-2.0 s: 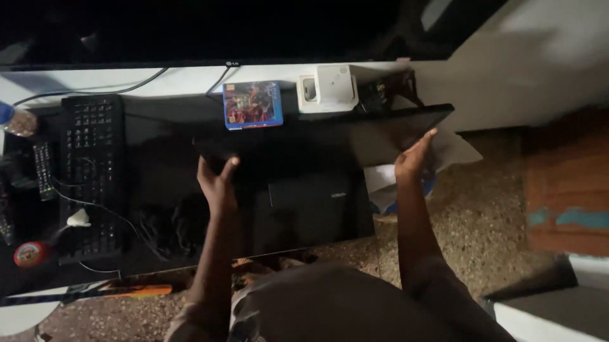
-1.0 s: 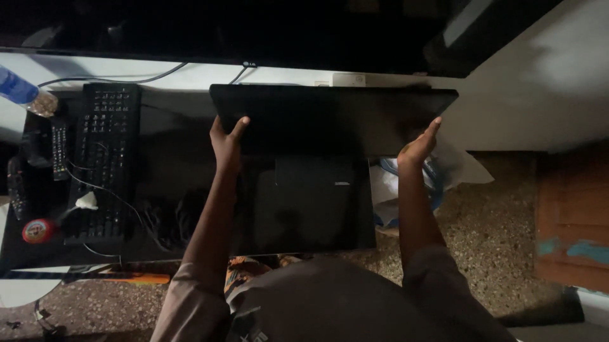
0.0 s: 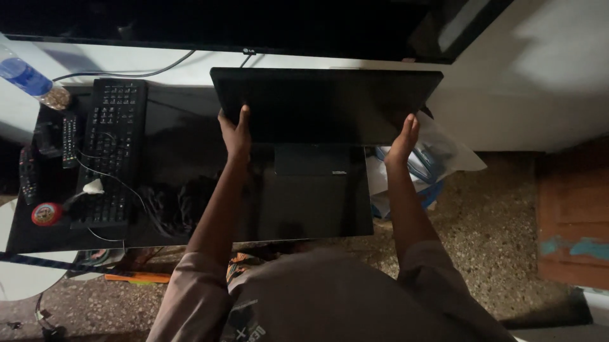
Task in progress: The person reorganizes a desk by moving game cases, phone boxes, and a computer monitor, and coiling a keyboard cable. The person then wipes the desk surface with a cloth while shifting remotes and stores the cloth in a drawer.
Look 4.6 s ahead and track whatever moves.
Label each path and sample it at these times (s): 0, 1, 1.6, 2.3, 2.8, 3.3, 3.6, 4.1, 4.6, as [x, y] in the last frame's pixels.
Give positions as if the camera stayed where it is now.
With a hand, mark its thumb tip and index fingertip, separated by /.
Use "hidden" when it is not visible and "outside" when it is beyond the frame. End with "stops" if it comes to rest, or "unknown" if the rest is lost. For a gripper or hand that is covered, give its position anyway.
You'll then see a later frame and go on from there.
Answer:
black keyboard: [110, 152] [110, 152] [110, 152] [110, 152] [116, 162] [114, 160] [123, 167] [112, 205] [156, 247]
thin black keyboard cable: [112, 177] [112, 177] [112, 177] [112, 177] [112, 177] [104, 175] [110, 185] [98, 214] [135, 250]
small white plastic item: [93, 187] [93, 187] [93, 187] [50, 196] [47, 208] stops
left hand: [247, 108]/[227, 104] [220, 196]/[219, 188] [117, 249]/[126, 239] [84, 248]/[93, 241] [108, 246]/[104, 243] [114, 243]/[95, 241] [107, 256]/[98, 249] [86, 291]/[94, 270] outside/[105, 318]
right hand: [412, 117]/[414, 114] [344, 161]/[342, 159] [162, 209]/[163, 206] [63, 198]/[55, 188] [152, 150]/[165, 144] [138, 152]/[145, 152] [152, 160]/[167, 153] [146, 206]/[159, 187] [224, 196]/[220, 186]

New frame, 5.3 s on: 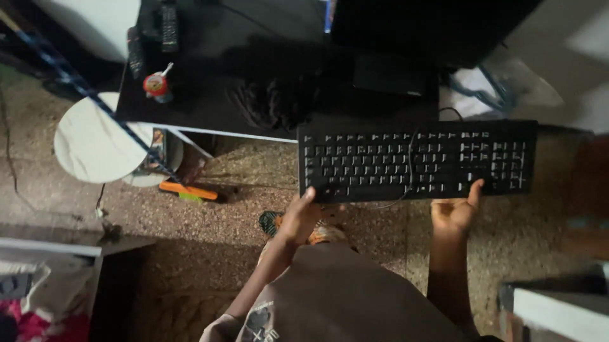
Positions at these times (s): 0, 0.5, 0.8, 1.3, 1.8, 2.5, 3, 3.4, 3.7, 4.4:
black keyboard: [415, 161] [436, 141] [442, 120] [455, 110] [456, 105] [439, 111] stops
thin black keyboard cable: [412, 166] [412, 153] [408, 139] [409, 134] [396, 141] [371, 160] [377, 155] [361, 162] [395, 142] [385, 147]
left hand: [310, 191]/[327, 179] [327, 148]/[342, 148] [332, 141]/[338, 139] [340, 142]/[331, 126] [330, 140]/[322, 121] [340, 189]/[335, 179] [359, 172]/[361, 178] [366, 124]/[368, 129] [382, 167]/[378, 152] [355, 137]/[347, 110]
right hand: [481, 180]/[461, 165] [475, 171]/[462, 162] [467, 153]/[466, 149] [454, 154]/[450, 161] [446, 156]/[444, 169] [358, 169]/[357, 171] [397, 147]/[384, 149] [343, 197]/[344, 205] [395, 149]/[398, 145] [417, 178]/[412, 180]

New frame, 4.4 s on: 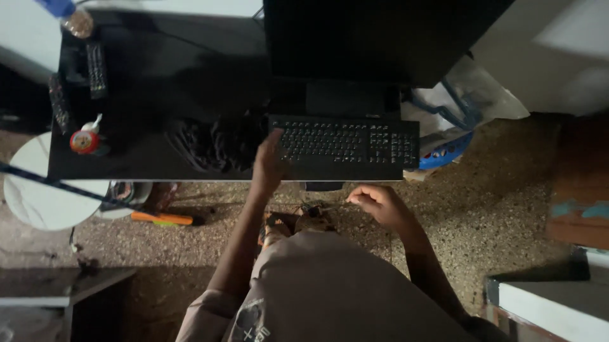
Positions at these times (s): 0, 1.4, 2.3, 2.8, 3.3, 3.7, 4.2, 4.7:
thin black keyboard cable: [309, 171] [285, 154] [312, 149] [294, 159] [293, 169] [298, 171] [304, 159] [303, 159]
left hand: [290, 156]/[278, 129] [202, 149]/[210, 152] [299, 145]/[315, 156] [288, 139]/[282, 140] [284, 143]/[289, 144] [310, 172]/[312, 162] [306, 186]/[313, 172] [304, 174]/[307, 164]
right hand: [352, 196]/[349, 197] [362, 169]/[365, 176] [320, 167]/[312, 161] [301, 190]/[300, 178] [302, 187]/[301, 179] [304, 185]/[307, 170] [309, 174]/[313, 169] [308, 165]/[312, 163]

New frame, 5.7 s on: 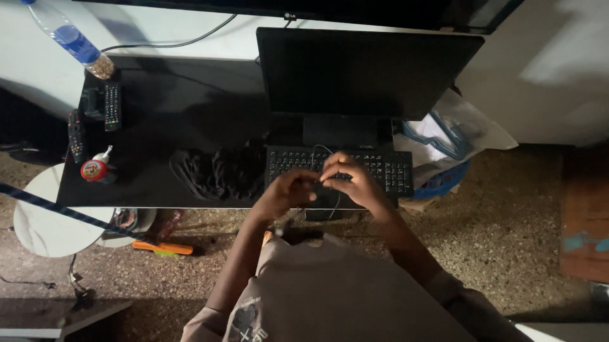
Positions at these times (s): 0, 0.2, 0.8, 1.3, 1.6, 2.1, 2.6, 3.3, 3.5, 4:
thin black keyboard cable: [319, 179] [319, 176] [320, 174] [309, 175] [308, 173] [318, 184] [312, 172] [308, 170] [298, 172] [302, 179]
left hand: [315, 197]/[317, 178] [317, 203]/[321, 171] [301, 184]/[307, 162] [290, 164]/[294, 165] [279, 160]/[290, 172] [313, 183]/[310, 183] [305, 172]/[304, 181] [308, 166]/[303, 171] [287, 156]/[287, 162] [295, 169]/[293, 163]
right hand: [323, 187]/[324, 181] [323, 191]/[322, 184] [324, 179]/[327, 173] [314, 171]/[313, 169] [311, 179]/[305, 178] [308, 193]/[308, 187] [308, 179]/[315, 166] [314, 166]/[312, 162] [313, 178]/[307, 173] [317, 179]/[316, 169]

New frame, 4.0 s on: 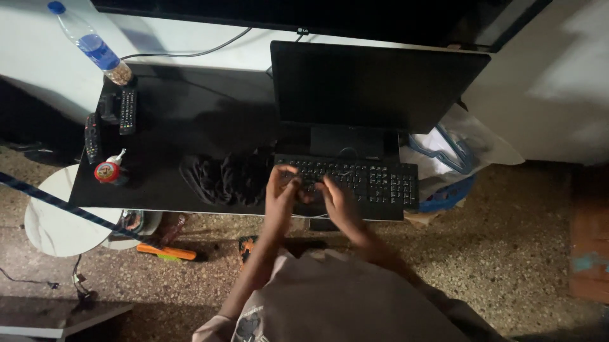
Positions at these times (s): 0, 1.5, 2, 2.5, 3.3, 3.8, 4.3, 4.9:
thin black keyboard cable: [306, 187] [302, 182] [306, 183] [307, 178] [292, 164] [306, 178] [311, 168] [307, 167]
left hand: [300, 177]/[298, 172] [283, 169]/[288, 169] [307, 167]/[303, 166] [301, 159]/[296, 164] [279, 162]/[288, 165] [304, 181]/[301, 155] [302, 171]/[300, 172] [303, 170]/[299, 172]
right hand: [320, 187]/[320, 177] [299, 182]/[302, 177] [305, 180]/[305, 169] [309, 172]/[307, 167] [299, 178]/[300, 176] [309, 185]/[306, 178] [320, 166]/[323, 164] [311, 163]/[315, 155]

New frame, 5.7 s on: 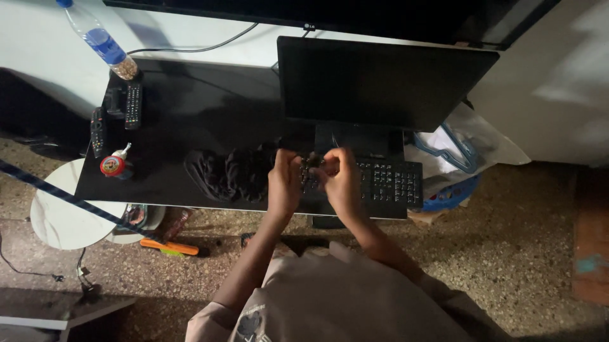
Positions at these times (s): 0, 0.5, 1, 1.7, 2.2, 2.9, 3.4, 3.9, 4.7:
thin black keyboard cable: [309, 167] [294, 176] [296, 175] [295, 172] [308, 173] [305, 176] [303, 176] stops
left hand: [297, 156]/[295, 159] [281, 149]/[285, 155] [268, 150]/[274, 158] [280, 159]/[282, 164] [295, 167]/[297, 171] [293, 169]/[298, 173] [285, 166]/[288, 172] [290, 169]/[293, 175] [290, 162]/[295, 169]
right hand: [311, 171]/[322, 160] [312, 184]/[306, 194] [318, 181]/[311, 170] [298, 187]/[297, 153] [308, 172]/[320, 171] [318, 158]/[311, 159] [329, 163]/[322, 154] [304, 186]/[307, 182] [335, 161]/[329, 161]

